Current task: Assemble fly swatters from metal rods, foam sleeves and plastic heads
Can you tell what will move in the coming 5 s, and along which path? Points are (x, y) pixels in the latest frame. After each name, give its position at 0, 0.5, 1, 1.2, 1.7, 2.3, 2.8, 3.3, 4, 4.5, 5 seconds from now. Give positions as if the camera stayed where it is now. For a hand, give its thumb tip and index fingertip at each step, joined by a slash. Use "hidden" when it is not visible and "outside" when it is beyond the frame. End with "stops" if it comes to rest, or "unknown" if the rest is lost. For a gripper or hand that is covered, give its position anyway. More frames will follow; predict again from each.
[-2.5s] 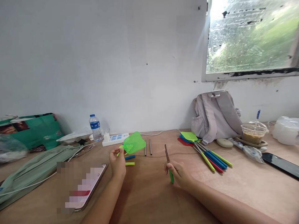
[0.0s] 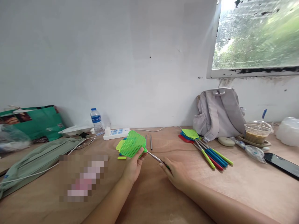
green fly swatter head: (134, 144) (136, 143) (136, 143) (145, 137) (182, 134) (188, 132) (180, 135) (178, 137) stops
metal rod with green sleeve: (162, 162) (163, 162) (161, 161) (167, 157) (192, 146) (199, 143) (195, 147) (195, 153) stops
lime foam sleeve: (122, 158) (122, 158) (122, 158) (122, 158) (122, 158) (122, 158) (122, 158) (122, 158) (131, 159) (140, 154) (158, 164)
metal rod: (151, 142) (151, 142) (151, 142) (151, 142) (151, 142) (151, 142) (151, 142) (151, 142) (151, 142) (155, 146) (188, 149)
left hand: (143, 149)/(140, 147) (148, 151)/(145, 150) (148, 153)/(146, 152) (144, 151)/(141, 147) (120, 150)/(122, 147) (122, 153)/(124, 151) (122, 154)/(126, 152) (125, 157)/(128, 156) (126, 159)/(130, 159) (140, 158)/(142, 155) (156, 171)/(162, 167)
right hand: (161, 165)/(162, 168) (161, 165)/(160, 167) (164, 169)/(162, 169) (173, 164)/(171, 159) (197, 153)/(191, 149) (201, 153)/(194, 147) (197, 153)/(191, 152) (186, 154)/(181, 153) (152, 155)/(150, 148) (162, 151)/(161, 151) (178, 151)/(178, 152)

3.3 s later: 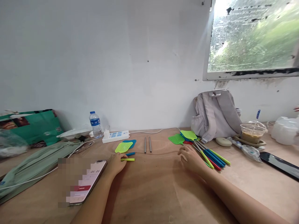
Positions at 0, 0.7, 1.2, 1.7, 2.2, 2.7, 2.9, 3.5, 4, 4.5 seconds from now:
lime foam sleeve: (129, 160) (130, 161) (140, 156) (159, 165) (160, 168) (161, 169) (162, 169) (169, 166) (173, 174) (176, 170)
metal rod: (150, 145) (150, 145) (154, 148) (186, 150) (181, 151) (179, 153) (180, 152) (172, 148) (171, 150) (179, 151)
left hand: (124, 160)/(128, 159) (125, 162)/(129, 161) (139, 161)/(141, 158) (156, 173)/(161, 168) (158, 176)/(164, 170) (159, 175)/(163, 171) (161, 177)/(165, 174) (118, 155)/(121, 154) (123, 155)/(124, 156) (126, 155)/(125, 154)
right hand: (185, 155)/(180, 155) (151, 158)/(149, 151) (161, 153)/(160, 152) (177, 153)/(176, 153) (170, 158)/(172, 158) (167, 162)/(167, 162) (173, 158)/(165, 163) (169, 157)/(167, 162) (169, 161)/(167, 158) (178, 155)/(175, 162)

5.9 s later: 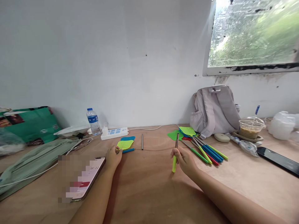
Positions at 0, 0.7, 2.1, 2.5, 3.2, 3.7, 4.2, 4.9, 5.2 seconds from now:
lime fly swatter head: (125, 144) (126, 143) (117, 184) (126, 171) (140, 189) (140, 195) (138, 197) (131, 189) (149, 153)
lime foam sleeve: (174, 164) (173, 165) (173, 169) (173, 169) (190, 156) (188, 157) (185, 158) (173, 164) (184, 148)
metal rod: (177, 144) (174, 147) (171, 154) (171, 154) (166, 161) (164, 169) (163, 173) (159, 169) (170, 149)
left hand: (121, 149)/(120, 150) (119, 144)/(114, 143) (132, 170)/(132, 170) (132, 155)/(132, 156) (152, 171)/(153, 172) (153, 178)/(154, 179) (152, 183)/(153, 182) (146, 176)/(147, 177) (130, 149)/(133, 149)
right hand: (175, 149)/(173, 158) (173, 153)/(171, 160) (170, 159)/(170, 163) (170, 160)/(170, 165) (170, 164)/(164, 162) (170, 170)/(163, 170) (165, 176)/(159, 175) (173, 170)/(165, 168) (185, 149)/(179, 148)

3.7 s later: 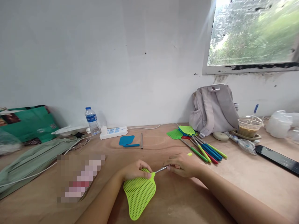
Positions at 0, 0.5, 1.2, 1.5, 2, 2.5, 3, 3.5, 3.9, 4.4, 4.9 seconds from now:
lime fly swatter head: (140, 194) (138, 197) (131, 188) (149, 152) (176, 129) stops
lime foam sleeve: (188, 156) (185, 157) (172, 163) (183, 147) (190, 148) (197, 149) stops
metal rod: (164, 168) (162, 172) (158, 168) (170, 148) (187, 139) stops
metal rod: (142, 141) (142, 141) (142, 141) (142, 141) (142, 141) (142, 141) (142, 144) (162, 128) (185, 145) (179, 136) (169, 142)
blue foam sleeve: (132, 146) (132, 146) (132, 146) (132, 146) (132, 146) (132, 150) (120, 142) (152, 152) (163, 155) (170, 160) (168, 163)
left hand: (152, 177)/(154, 178) (152, 182)/(153, 181) (145, 176)/(147, 176) (129, 149)/(132, 148) (127, 151)/(131, 144) (126, 152)/(128, 151) (126, 144)/(123, 143) (155, 158)/(152, 154) (165, 163)/(164, 158) (167, 168)/(170, 161) (146, 155)/(149, 148)
right hand: (170, 168)/(163, 169) (164, 175)/(159, 173) (173, 169)/(164, 166) (184, 148)/(179, 147) (193, 147)/(190, 148) (148, 159)/(143, 151) (149, 148)/(149, 147) (162, 138)/(158, 137) (175, 152)/(173, 151) (173, 151)/(169, 150) (167, 157)/(166, 161)

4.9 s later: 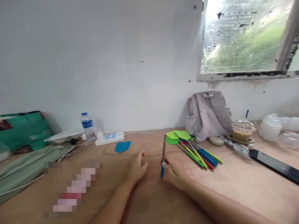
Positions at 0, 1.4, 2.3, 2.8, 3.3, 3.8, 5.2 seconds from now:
metal rod: (164, 149) (170, 151) (158, 158) (161, 169) (160, 167) (161, 169) (161, 177)
blue foam sleeve: (162, 170) (170, 171) (171, 164) (176, 170) hidden hidden hidden
blue fly swatter head: (123, 146) (133, 155) (144, 165) (136, 165) (133, 161) (132, 167) (130, 176)
left hand: (143, 162)/(146, 154) (133, 158)/(130, 153) (147, 174)/(151, 164) (147, 170)/(150, 170) (149, 168)/(150, 170) (151, 176)/(151, 173) (153, 182)/(154, 178)
right hand: (163, 163)/(163, 168) (169, 157)/(164, 162) (167, 166)/(164, 166) (171, 171)/(165, 170) (172, 170)/(164, 166) (173, 169)/(171, 169) (169, 178)/(168, 179)

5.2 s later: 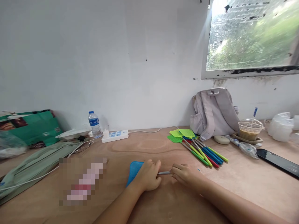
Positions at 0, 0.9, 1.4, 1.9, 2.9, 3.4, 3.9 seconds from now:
metal rod: (165, 173) (191, 143) stops
blue foam sleeve: hidden (196, 150) (201, 156) (201, 156) (201, 156) (201, 156) hidden
blue fly swatter head: (135, 171) (183, 134) stops
left hand: (158, 178)/(159, 173) (126, 152)/(127, 154) (137, 159)/(138, 162) (149, 164)/(149, 166) unknown
right hand: (173, 175)/(172, 176) (194, 149)/(191, 150) (172, 162)/(172, 165) (162, 166)/(165, 171) (175, 137)/(181, 141) (174, 155)/(176, 157) (190, 150)/(187, 148)

